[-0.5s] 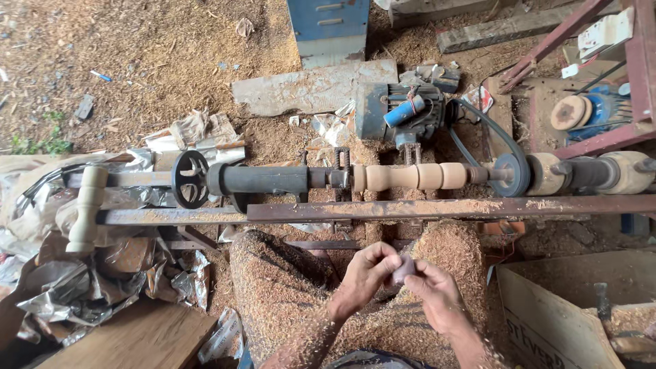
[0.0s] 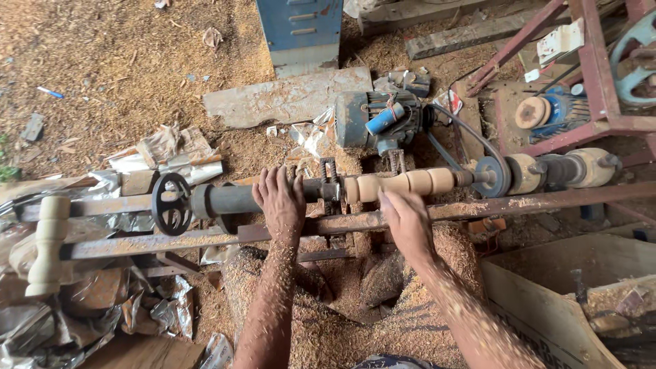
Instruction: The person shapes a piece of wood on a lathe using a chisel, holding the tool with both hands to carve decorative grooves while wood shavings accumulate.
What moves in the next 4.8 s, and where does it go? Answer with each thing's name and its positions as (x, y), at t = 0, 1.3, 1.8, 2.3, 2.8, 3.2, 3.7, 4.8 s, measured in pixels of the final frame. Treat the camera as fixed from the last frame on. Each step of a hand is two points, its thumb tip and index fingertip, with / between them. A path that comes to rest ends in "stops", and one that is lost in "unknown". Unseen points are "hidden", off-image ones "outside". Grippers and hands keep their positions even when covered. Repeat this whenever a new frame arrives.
left hand: (300, 178)/(284, 165) (363, 186)/(368, 186) (375, 194)/(374, 194) (326, 188)/(322, 173) (300, 175)/(289, 168) (307, 187)/(289, 170) (302, 185)/(286, 173) (307, 182)/(290, 169)
right hand: (384, 205)/(385, 195) (380, 187)/(373, 178) (387, 204)/(393, 186) (384, 188)/(378, 182) (350, 198)/(372, 165) (351, 210)/(372, 169) (348, 212)/(368, 169) (355, 207)/(379, 165)

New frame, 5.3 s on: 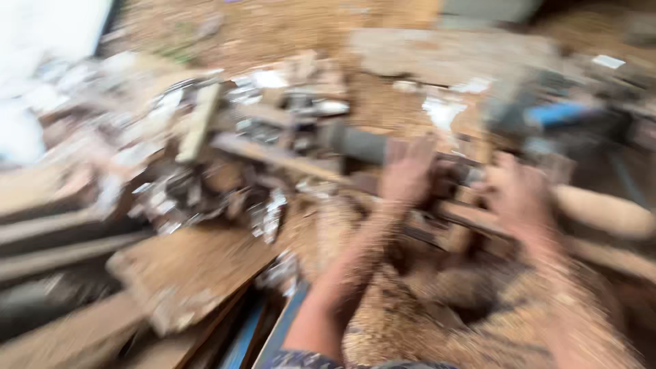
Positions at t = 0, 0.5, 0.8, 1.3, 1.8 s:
left hand: (429, 167)/(432, 143) (426, 160)/(412, 143) stops
right hand: (476, 187)/(499, 160) (471, 168)/(487, 163) (470, 169)/(489, 161) (471, 167)/(489, 153) (507, 141)/(503, 148)

